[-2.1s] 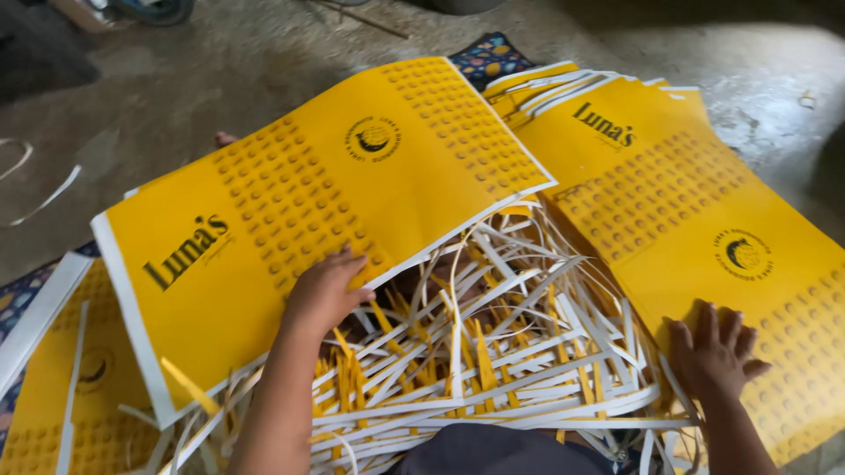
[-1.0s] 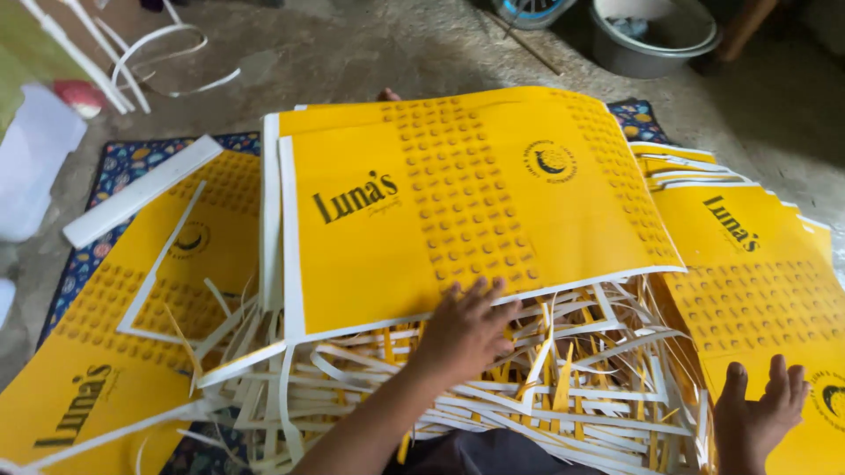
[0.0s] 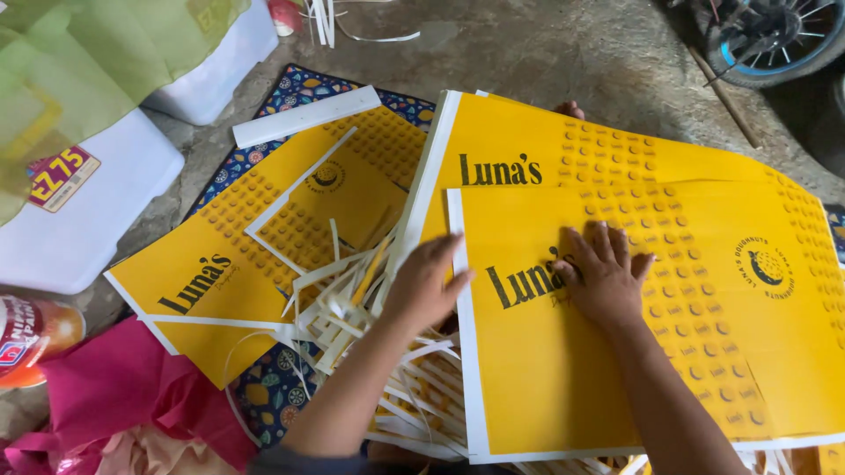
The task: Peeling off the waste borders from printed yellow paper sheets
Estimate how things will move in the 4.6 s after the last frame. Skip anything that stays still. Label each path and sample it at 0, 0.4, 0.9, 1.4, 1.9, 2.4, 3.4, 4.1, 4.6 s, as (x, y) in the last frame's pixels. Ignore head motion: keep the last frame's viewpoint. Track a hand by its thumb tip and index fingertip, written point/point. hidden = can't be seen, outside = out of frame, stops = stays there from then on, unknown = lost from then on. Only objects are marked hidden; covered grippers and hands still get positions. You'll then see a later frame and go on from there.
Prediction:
yellow printed Luna's paper sheet: (687, 310) (686, 301) (684, 303) (687, 305) (695, 301) (701, 307) (702, 310) (703, 306) (707, 299)
white paper border strip: hidden hidden hidden hidden hidden hidden (460, 356) (473, 384) (477, 388)
left hand: (471, 274)/(465, 233) (465, 194)/(440, 182) (449, 204)/(450, 208) (435, 191)/(434, 197) (467, 293)/(453, 272) (464, 295)/(458, 306) (467, 368)/(465, 392) (488, 410)/(481, 395) (495, 423)/(483, 386)
right hand: (558, 263)/(570, 229) (553, 261)/(569, 230) (552, 261)/(567, 232) (555, 256)/(573, 227) (562, 244)/(577, 217) stops

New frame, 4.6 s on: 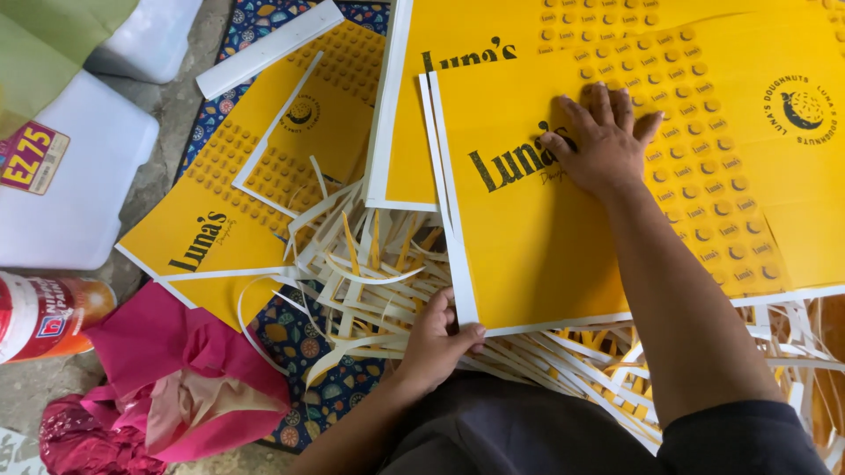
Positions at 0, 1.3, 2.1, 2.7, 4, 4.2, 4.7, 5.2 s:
yellow printed Luna's paper sheet: (706, 161) (691, 62) (694, 63) (655, 121) (664, 157) (668, 164) (644, 182) (644, 183)
white paper border strip: (465, 297) (486, 213) (485, 220) (447, 278) (570, 297) (577, 311) (610, 318) (606, 344)
left hand: (484, 327)/(471, 294) (493, 225)/(478, 225) (494, 232)/(479, 226) (455, 287)/(443, 271) (563, 185)/(566, 140) (559, 188)/(565, 141) (606, 157)/(601, 119) (704, 180)/(698, 125)
right hand: (545, 132)/(561, 99) (506, 157)/(517, 129) (494, 157)/(509, 127) (547, 309)/(524, 316) (615, 288)/(591, 287) (616, 303)/(592, 296) (630, 310)/(602, 322) (603, 335)/(582, 346)

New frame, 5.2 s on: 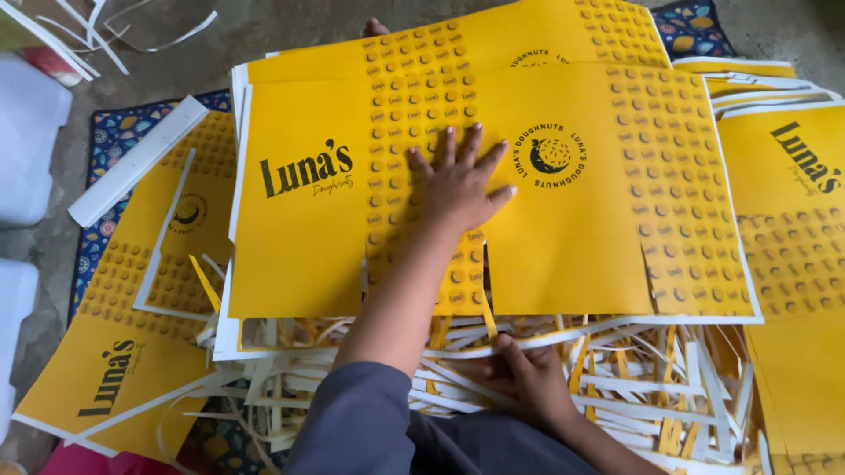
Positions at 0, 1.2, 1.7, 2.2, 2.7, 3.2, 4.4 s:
yellow printed Luna's paper sheet: (482, 195) (392, 204) (364, 204) (360, 197) (363, 195) (360, 186) (365, 177)
white paper border strip: (508, 346) (523, 364) (506, 381) (509, 399) (508, 421) (554, 272) (592, 263)
left hand: (517, 183)/(503, 135) (539, 196)/(520, 143) (475, 216)/(472, 161) (473, 222)/(475, 165) (466, 235)/(472, 180) (465, 233)/(473, 179) (466, 238)/(479, 186)
right hand: (502, 339)/(490, 355) (523, 355)/(516, 381) (559, 371)/(557, 400) (550, 390)/(552, 421) (530, 317)/(523, 317) (561, 335)/(555, 351) (598, 213)/(585, 233)

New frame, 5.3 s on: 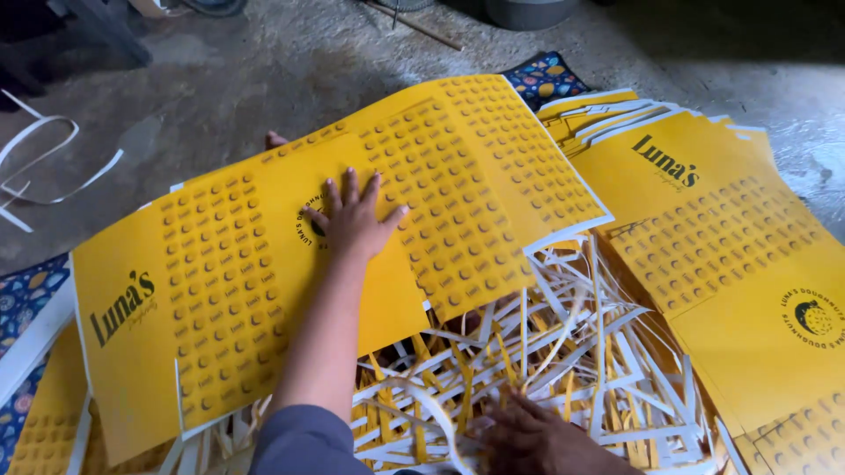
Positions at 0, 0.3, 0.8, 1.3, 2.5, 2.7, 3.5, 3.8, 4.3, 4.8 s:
yellow printed Luna's paper sheet: (284, 264) (285, 271) (305, 272) (734, 278) (834, 309) (683, 282) stops
yellow printed Luna's paper sheet: (508, 145) (508, 145) (508, 145) (508, 145) (363, 208) (378, 209) (392, 194) (382, 168) (428, 207) (458, 190)
white paper border strip: (442, 416) (552, 327) (602, 216) (602, 216) (602, 216) (602, 216) (602, 216) (602, 216) (602, 216) hidden
left hand: (406, 205)/(376, 172) (432, 256)/(403, 217) (408, 355)/(390, 314) (619, 373)/(644, 327) (436, 317)/(421, 273) (382, 330)/(347, 284) (344, 334)/(346, 305) (308, 285)/(315, 279) (388, 446)/(373, 382) (244, 321)/(198, 306)
right hand: (503, 472)/(480, 458) (562, 339)/(557, 311) (538, 265)/(539, 256) outside (766, 434)/(757, 411) (779, 368)/(793, 350) (427, 304)/(411, 279) (426, 245)/(411, 235) (502, 313)/(485, 293) (394, 269)/(386, 225)

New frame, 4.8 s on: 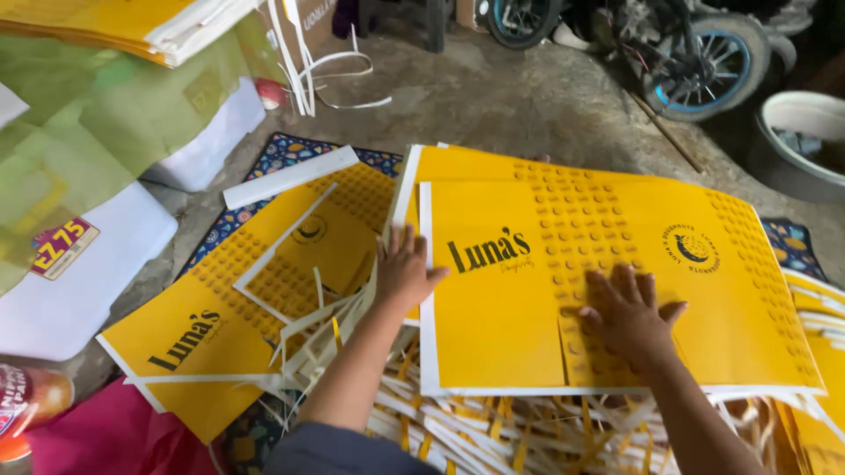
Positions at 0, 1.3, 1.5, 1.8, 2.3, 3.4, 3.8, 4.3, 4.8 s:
yellow printed Luna's paper sheet: (627, 284) (604, 251) (609, 251) (605, 255) (607, 253) (609, 258) (608, 257) (611, 257) (610, 264)
left hand: (449, 267)/(421, 235) (410, 203)/(411, 209) (408, 206)/(411, 210) (409, 209)/(411, 213) (410, 206)/(411, 211) (417, 222)/(406, 223) (421, 249)/(410, 236) (427, 265)/(413, 247) (422, 277)/(403, 252)
right hand: (582, 308)/(594, 270) (456, 244)/(459, 212) (454, 245)/(459, 211) (453, 246)/(458, 212) (454, 247)/(459, 213) (456, 246)/(462, 212) (456, 246)/(462, 213) (460, 247)/(463, 214) (487, 283)/(488, 247)

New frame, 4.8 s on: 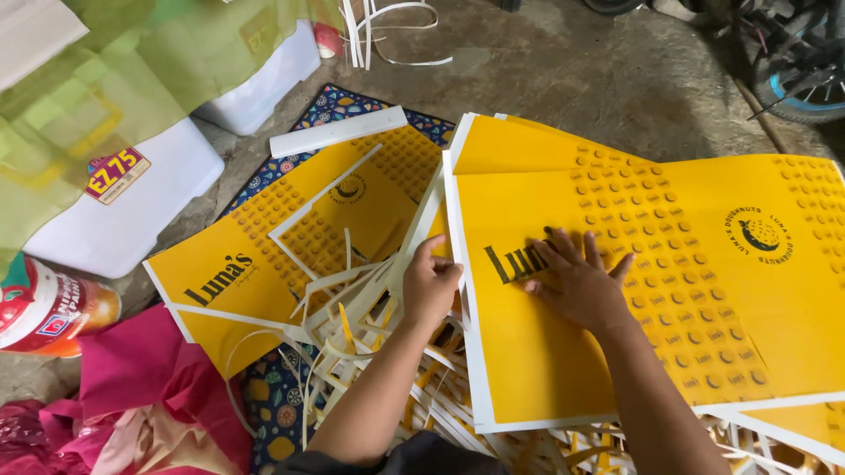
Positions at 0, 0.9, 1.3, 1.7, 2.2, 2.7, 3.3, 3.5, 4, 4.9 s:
yellow printed Luna's paper sheet: (676, 288) (684, 289) (685, 291) (681, 290) (677, 290) (679, 291) (692, 289) (697, 293) (698, 289) (708, 279)
left hand: (457, 267)/(441, 236) (460, 284)/(439, 248) (460, 284)/(440, 251) (460, 284)/(437, 250) (463, 281)/(450, 255) (466, 278)/(454, 256) (470, 283)/(444, 258) (471, 312)/(453, 285) (469, 327)/(452, 302) (475, 306)/(466, 277)
right hand: (527, 285)/(535, 244) (524, 276)/(538, 241) (523, 276)/(537, 241) (523, 278)/(536, 242) (520, 277)/(536, 240) (521, 276)/(536, 240) (525, 270)/(540, 236) (527, 271)/(541, 236) (527, 270)/(541, 236) (515, 294)/(517, 262)

